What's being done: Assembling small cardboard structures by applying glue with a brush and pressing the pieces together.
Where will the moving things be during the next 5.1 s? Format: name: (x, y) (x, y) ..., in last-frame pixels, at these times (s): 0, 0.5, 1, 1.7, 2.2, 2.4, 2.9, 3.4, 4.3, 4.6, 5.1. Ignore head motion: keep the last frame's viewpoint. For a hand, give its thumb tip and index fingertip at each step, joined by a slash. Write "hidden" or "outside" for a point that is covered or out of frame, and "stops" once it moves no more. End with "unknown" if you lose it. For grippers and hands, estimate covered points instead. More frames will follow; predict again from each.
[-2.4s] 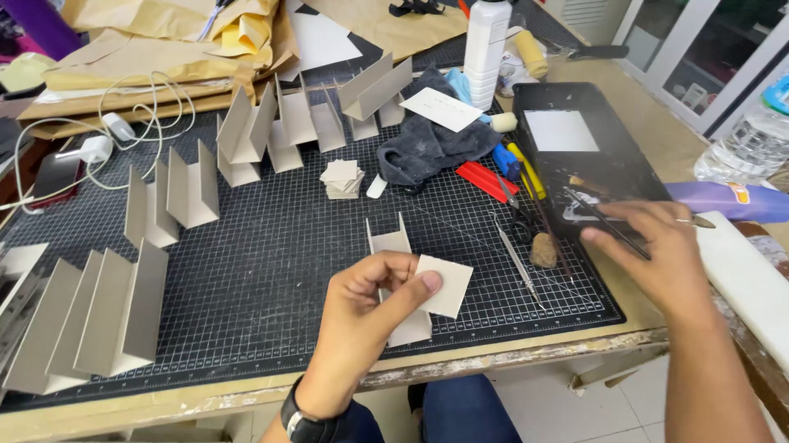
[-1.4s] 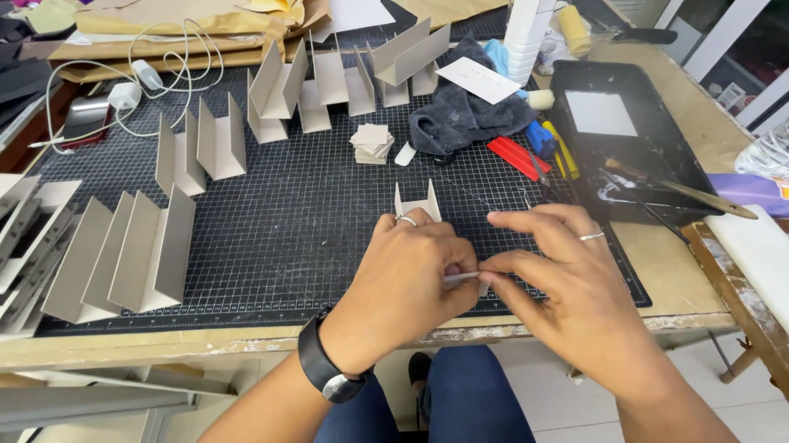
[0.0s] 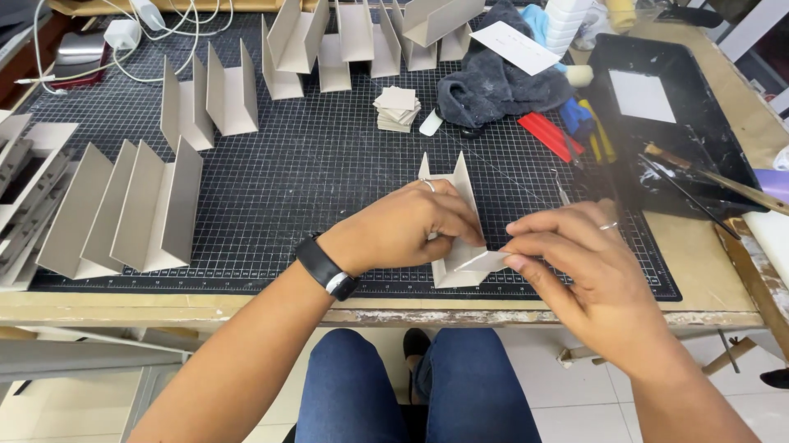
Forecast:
small square cardboard panel: (481, 262) (467, 263) (465, 268) (460, 276) stops
right hand: (517, 261)/(507, 249) (501, 259)/(495, 252) (495, 263)/(490, 256) (480, 268)/(478, 267) (477, 270)/(474, 270) stops

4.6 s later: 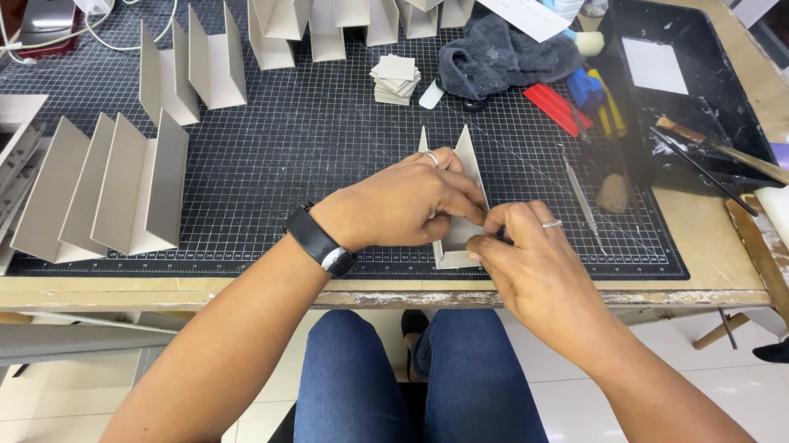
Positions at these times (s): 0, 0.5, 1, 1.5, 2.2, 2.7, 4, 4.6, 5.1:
small square cardboard panel: (460, 258) (460, 259) (460, 260) (459, 260) (460, 260) (460, 259) (476, 253) stops
left hand: (439, 224)/(484, 227) (442, 225)/(483, 228) (444, 224)/(484, 228) (442, 223)/(484, 227) (443, 223)/(484, 227) (458, 212)/(483, 211) (483, 264)/(511, 193) (486, 256)/(503, 199) (486, 256)/(503, 200)
right hand: (477, 250)/(473, 249) (481, 250)/(473, 249) (478, 251)/(473, 249) (478, 253)/(472, 246) (477, 255)/(473, 249) (475, 254)/(481, 251) (499, 260)/(498, 247) (493, 263)/(494, 251) (493, 260)/(494, 253)

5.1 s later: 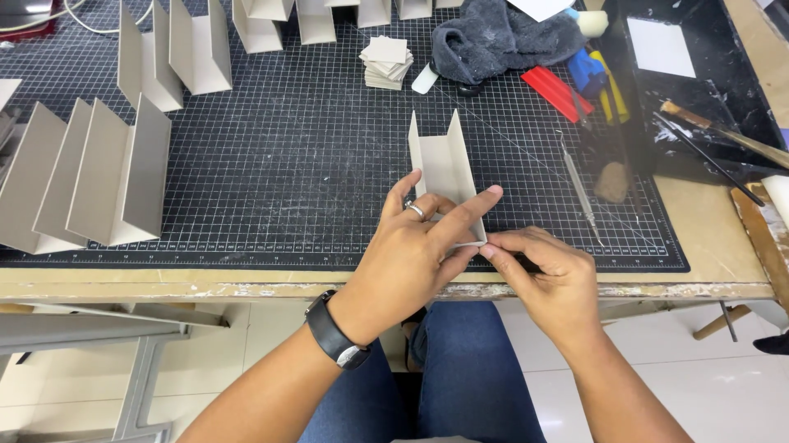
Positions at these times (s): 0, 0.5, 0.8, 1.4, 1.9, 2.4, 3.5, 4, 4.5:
left hand: (476, 247)/(493, 189) (478, 247)/(497, 188) (459, 254)/(496, 183) (467, 246)/(501, 171) (466, 249)/(504, 173) (464, 239)/(505, 176) (466, 247)/(504, 172) (483, 241)/(463, 248) (482, 239)/(467, 250)
right hand: (484, 252)/(485, 244) (484, 252)/(483, 242) (493, 248)/(489, 237) (488, 255)/(487, 247) (482, 256)/(483, 254) (482, 258)/(481, 261) (484, 258)/(482, 258) (487, 247)/(490, 241) (486, 247)/(488, 241)

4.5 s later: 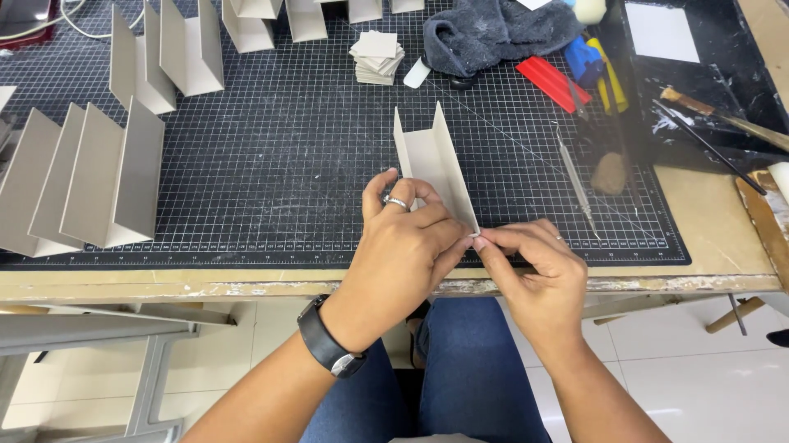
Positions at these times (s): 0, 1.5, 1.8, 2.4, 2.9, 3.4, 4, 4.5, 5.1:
small square cardboard panel: (469, 236) (438, 244) (436, 245) (435, 245) (440, 245) (450, 244) (475, 227) (472, 208) (473, 197)
U-shaped cardboard channel: (434, 170) (430, 178) (430, 178) (429, 180) (430, 180) (433, 180) (443, 186) (450, 176) (449, 170)
left hand: (470, 234)/(456, 246) (419, 241)/(435, 215) (419, 241)/(435, 212) (419, 239)/(435, 214) (421, 248)/(439, 211) (417, 222)/(444, 213) (442, 245)/(445, 237) (452, 244)/(435, 238) (452, 235)/(444, 230)
right hand: (476, 241)/(479, 236) (430, 242)/(432, 239) (430, 241)/(432, 240) (432, 241)/(431, 239) (461, 238)/(449, 218) (525, 236)/(514, 208) (527, 271)/(537, 245) (503, 243)/(500, 226) (476, 252)/(471, 240)

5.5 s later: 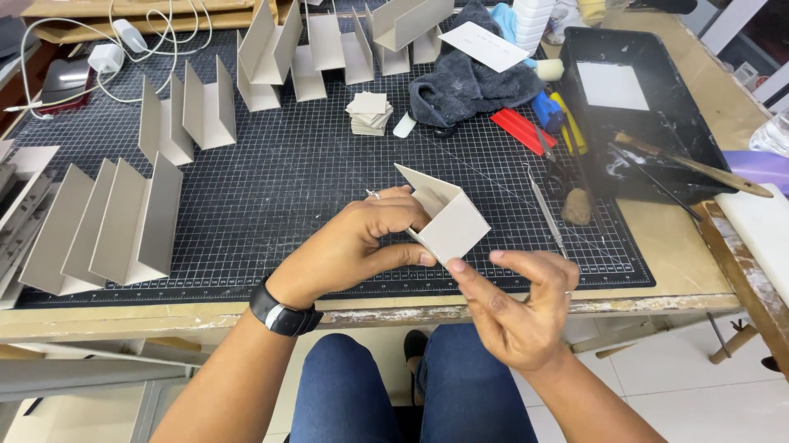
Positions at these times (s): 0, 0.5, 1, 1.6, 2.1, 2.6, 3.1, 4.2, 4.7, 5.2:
small square cardboard panel: (454, 230) (455, 233) (463, 242) (429, 276) (421, 277) (418, 276) (415, 277) (415, 277) (431, 272) (431, 271)
U-shaped cardboard channel: (433, 207) (433, 208) (436, 215) (423, 220) (419, 222) (417, 217) (416, 216) (412, 218) (418, 214) (419, 213)
left hand: (436, 260)/(427, 257) (439, 264)/(434, 249) (444, 271)/(446, 253) (398, 271)/(415, 262) (383, 269)/(400, 247) (388, 266)/(408, 260) (391, 263)/(409, 257) (391, 263)/(409, 257) (444, 278)/(441, 268) (449, 277)/(438, 269)
right hand: (465, 280)/(458, 263) (508, 253)/(492, 241) (502, 264)/(504, 240) (479, 273)/(495, 281) (427, 283)/(429, 260) (409, 274)/(413, 268) (408, 272)/(408, 271) (441, 266)/(433, 249) (454, 282)/(455, 271) (459, 267)/(452, 253)

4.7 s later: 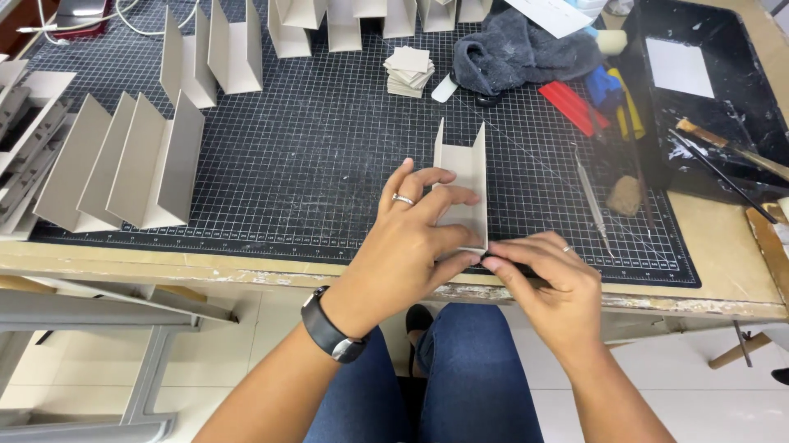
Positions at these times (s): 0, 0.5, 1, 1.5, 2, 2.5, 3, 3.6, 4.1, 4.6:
left hand: (478, 257)/(475, 247) (483, 257)/(472, 248) (485, 255)/(476, 252) (485, 253)/(478, 252) (477, 258)/(466, 248) (479, 252)/(470, 253) (442, 247)/(437, 193) (448, 258)/(442, 233) (445, 256)/(438, 227) (477, 247)/(473, 229)
right hand: (486, 262)/(489, 251) (495, 247)/(490, 232) (504, 245)/(487, 240) (501, 245)/(487, 238) (496, 246)/(491, 237) (492, 246)/(490, 239) (497, 260)/(504, 247) (485, 255)/(491, 246) stops

